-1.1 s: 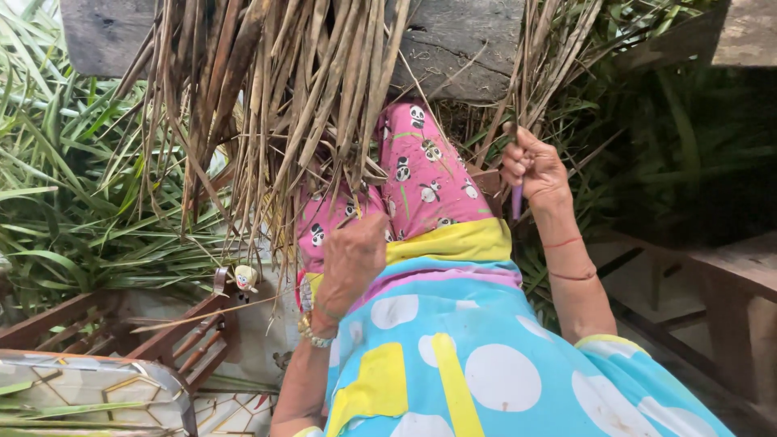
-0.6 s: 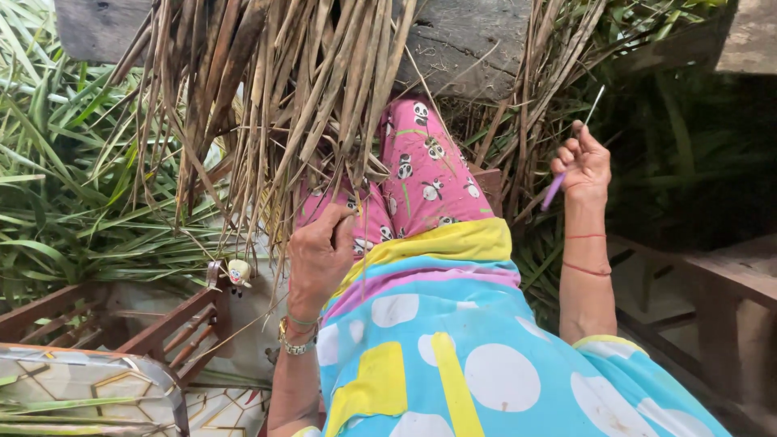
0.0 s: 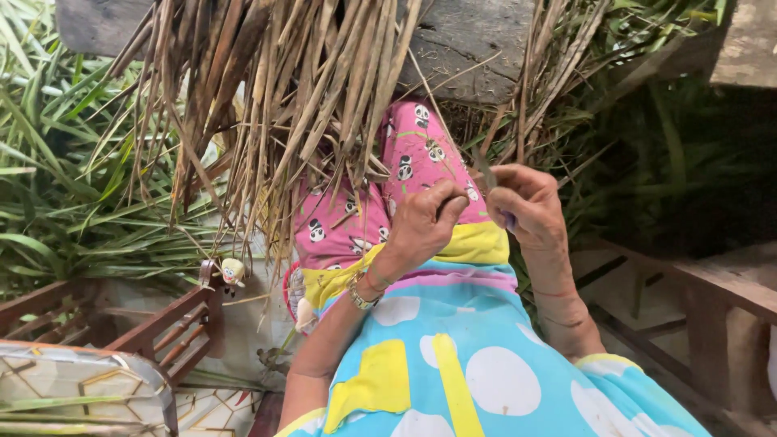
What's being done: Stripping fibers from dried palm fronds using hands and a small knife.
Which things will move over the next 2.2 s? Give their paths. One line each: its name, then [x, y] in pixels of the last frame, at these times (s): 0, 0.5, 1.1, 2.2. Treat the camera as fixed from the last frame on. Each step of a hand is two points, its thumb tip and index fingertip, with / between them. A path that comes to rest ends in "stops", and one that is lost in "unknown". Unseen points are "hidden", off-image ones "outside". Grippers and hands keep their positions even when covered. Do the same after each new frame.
small knife with purple handle: [494, 191] [583, 153] [552, 148] [637, 163]
thin dried palm strip: [273, 291] [545, 142] [528, 159] [545, 158]
left hand: [462, 199]/[467, 203] [431, 211]/[430, 224] [473, 186]/[475, 198] [418, 207]/[424, 217]
right hand: [490, 193]/[488, 171] [577, 130]/[571, 119] [543, 149]/[545, 155] [646, 120]/[642, 126]

